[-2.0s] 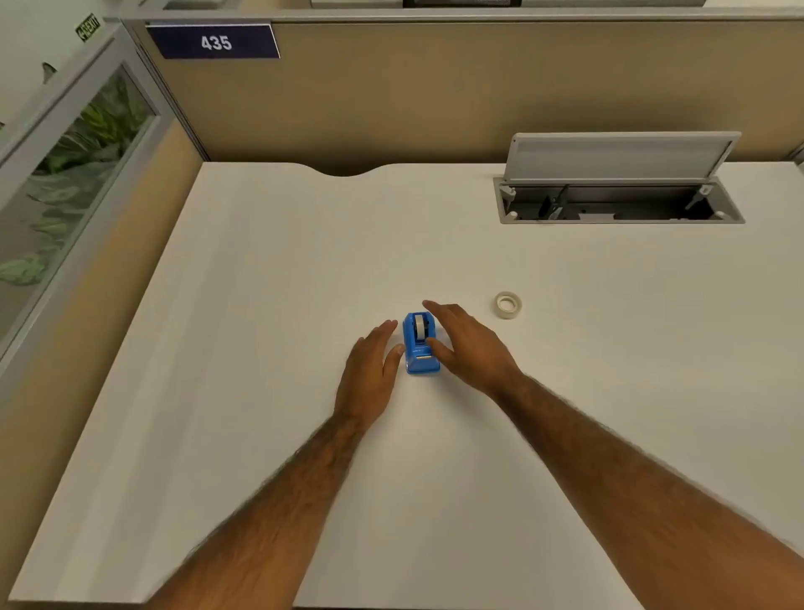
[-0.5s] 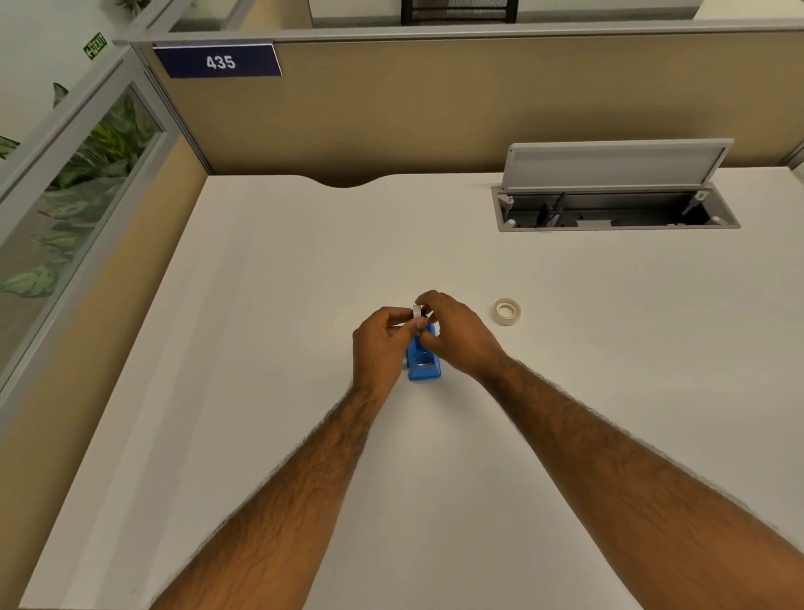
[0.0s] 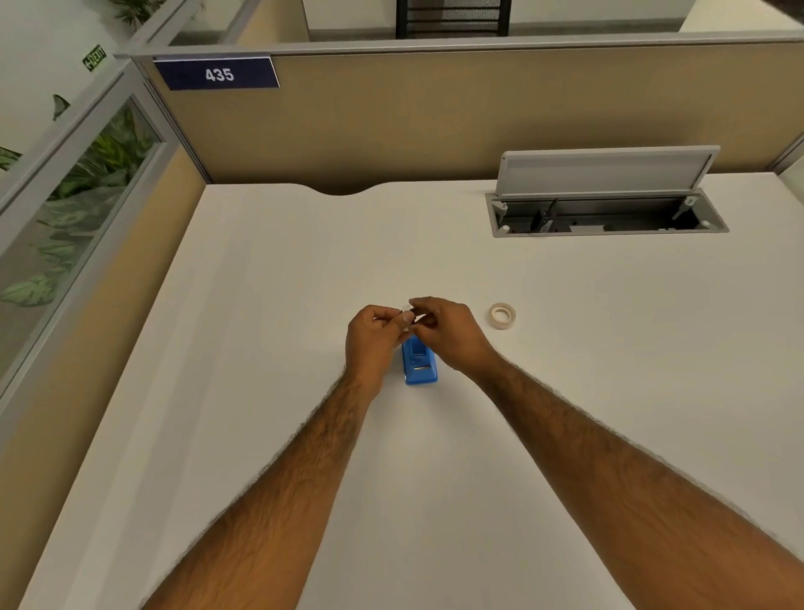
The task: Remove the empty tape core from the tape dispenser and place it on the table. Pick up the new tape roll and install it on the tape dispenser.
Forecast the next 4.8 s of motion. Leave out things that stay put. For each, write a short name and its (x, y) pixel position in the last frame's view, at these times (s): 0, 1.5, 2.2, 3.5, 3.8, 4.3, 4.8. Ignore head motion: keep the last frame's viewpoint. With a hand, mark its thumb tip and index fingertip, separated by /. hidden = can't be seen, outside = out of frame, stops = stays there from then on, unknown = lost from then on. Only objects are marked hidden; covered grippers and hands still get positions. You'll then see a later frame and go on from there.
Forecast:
empty white tape core: (410, 316) (409, 281) stops
new tape roll: (501, 316) (501, 316) (501, 316) (435, 314) (424, 317) (420, 326) (414, 334)
small black tape spindle: (418, 316) (428, 328) (411, 332) (410, 323) (414, 317) (413, 324) (410, 332)
left hand: (408, 310)/(400, 314) (409, 288)/(400, 273) (407, 315)/(410, 328) (405, 328)/(405, 318) (411, 324)/(411, 314) (409, 332)/(410, 320) (407, 339)/(409, 328)
right hand: (416, 323)/(412, 302) (429, 330)/(427, 320) (414, 332)/(411, 321) (433, 325)/(432, 296) (425, 331)/(423, 300) (419, 342)/(416, 310) (415, 350)/(410, 317)

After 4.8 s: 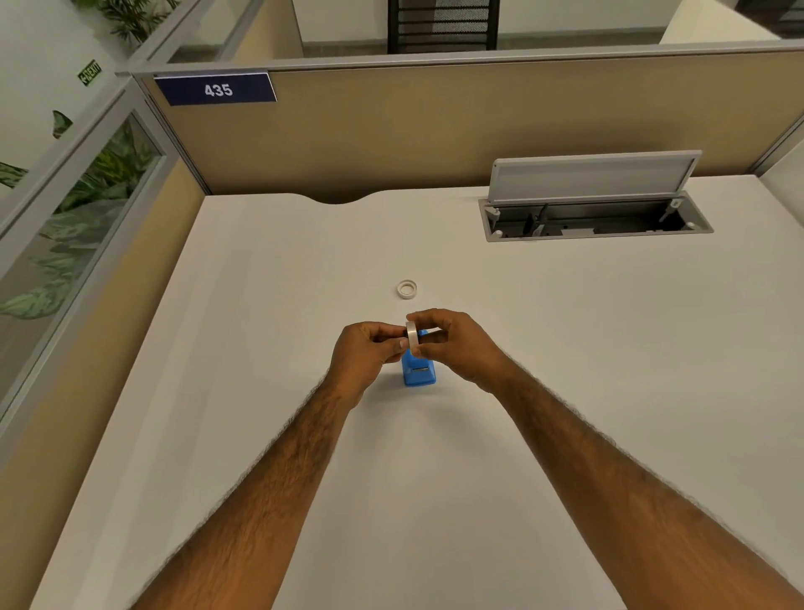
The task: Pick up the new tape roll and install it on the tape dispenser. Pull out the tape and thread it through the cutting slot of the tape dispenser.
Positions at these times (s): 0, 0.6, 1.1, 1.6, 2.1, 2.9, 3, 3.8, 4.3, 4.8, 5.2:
left hand: (405, 341)/(407, 330) (397, 344)/(392, 324) (402, 352)/(396, 338) (404, 353)/(396, 339) (417, 357)/(403, 324) (420, 355)/(409, 329) (419, 355)/(409, 330) (418, 352)/(404, 329) (423, 356)/(408, 329) stops
right hand: (413, 352)/(408, 320) (421, 347)/(416, 319) (418, 355)/(414, 326) (416, 358)/(413, 328) (416, 357)/(416, 321) (414, 343)/(416, 331) (413, 339)/(415, 331) (419, 332)/(419, 333) (418, 330)/(417, 329) (420, 325)/(418, 328) (418, 342)/(417, 330)

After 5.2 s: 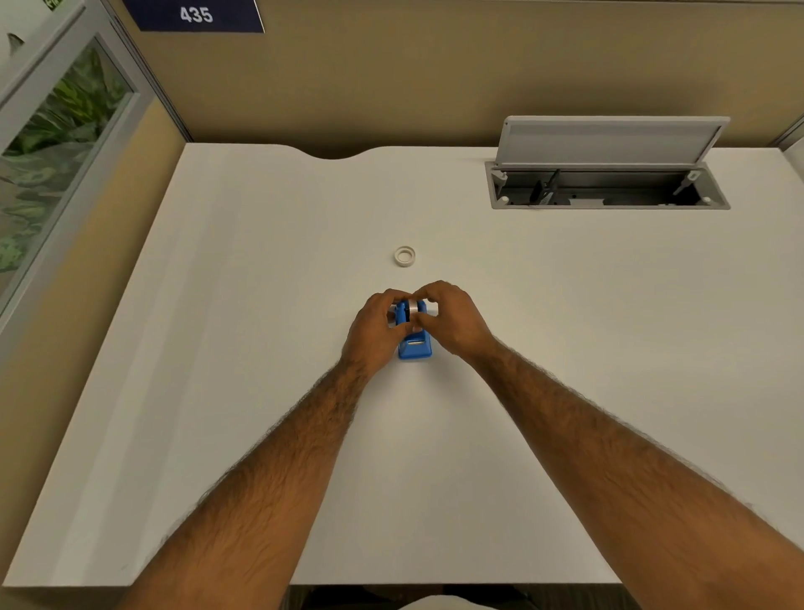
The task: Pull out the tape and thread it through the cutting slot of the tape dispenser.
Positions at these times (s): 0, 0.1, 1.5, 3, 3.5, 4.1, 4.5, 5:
right hand: (415, 313)/(414, 300) (417, 310)/(415, 299) (421, 293)/(419, 296) stops

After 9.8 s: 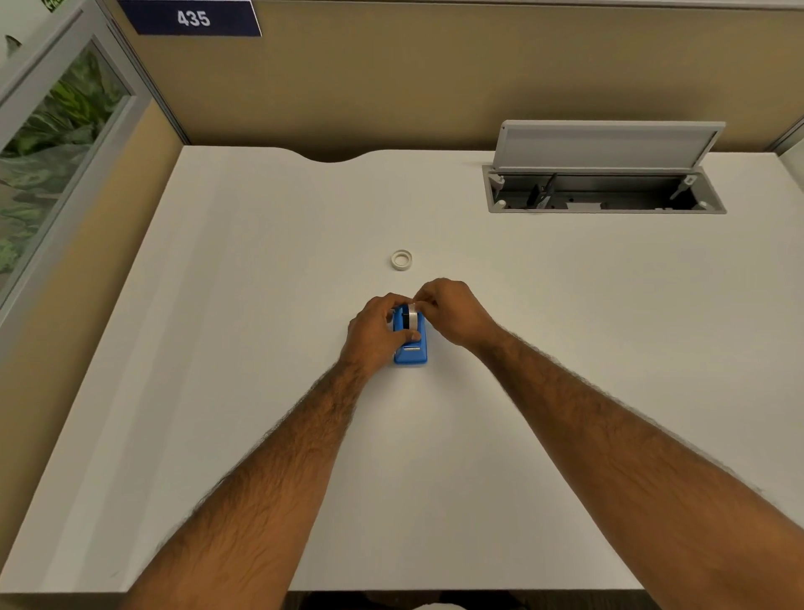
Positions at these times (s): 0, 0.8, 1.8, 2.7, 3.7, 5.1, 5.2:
left hand: (420, 337)/(405, 306) (414, 333)/(401, 302) (413, 334)/(403, 303) (413, 335)/(404, 304) (413, 334)/(404, 304) (422, 368)/(402, 304) (421, 366)/(402, 303)
right hand: (424, 301)/(419, 306) (419, 302)/(420, 309) (412, 308)/(411, 307) (420, 307)/(417, 312) (419, 309)/(418, 315) (418, 310)/(421, 319) (416, 314)/(420, 324)

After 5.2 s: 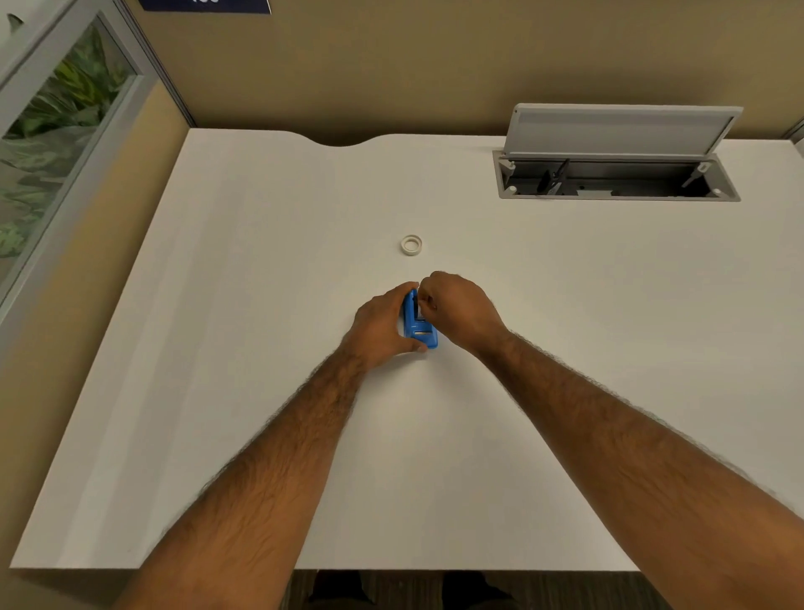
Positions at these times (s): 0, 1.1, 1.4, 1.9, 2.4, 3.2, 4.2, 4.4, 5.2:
left hand: (431, 350)/(412, 288) (417, 287)/(408, 291) (417, 286)/(408, 290) (417, 286)/(408, 291) (424, 351)/(399, 285) (424, 341)/(407, 286) stops
right hand: (428, 298)/(432, 308) (453, 318)/(437, 329) (435, 311)/(428, 322) (421, 310)/(418, 317) (428, 326)/(420, 327) (426, 326)/(421, 324) (424, 341)/(417, 343) stops

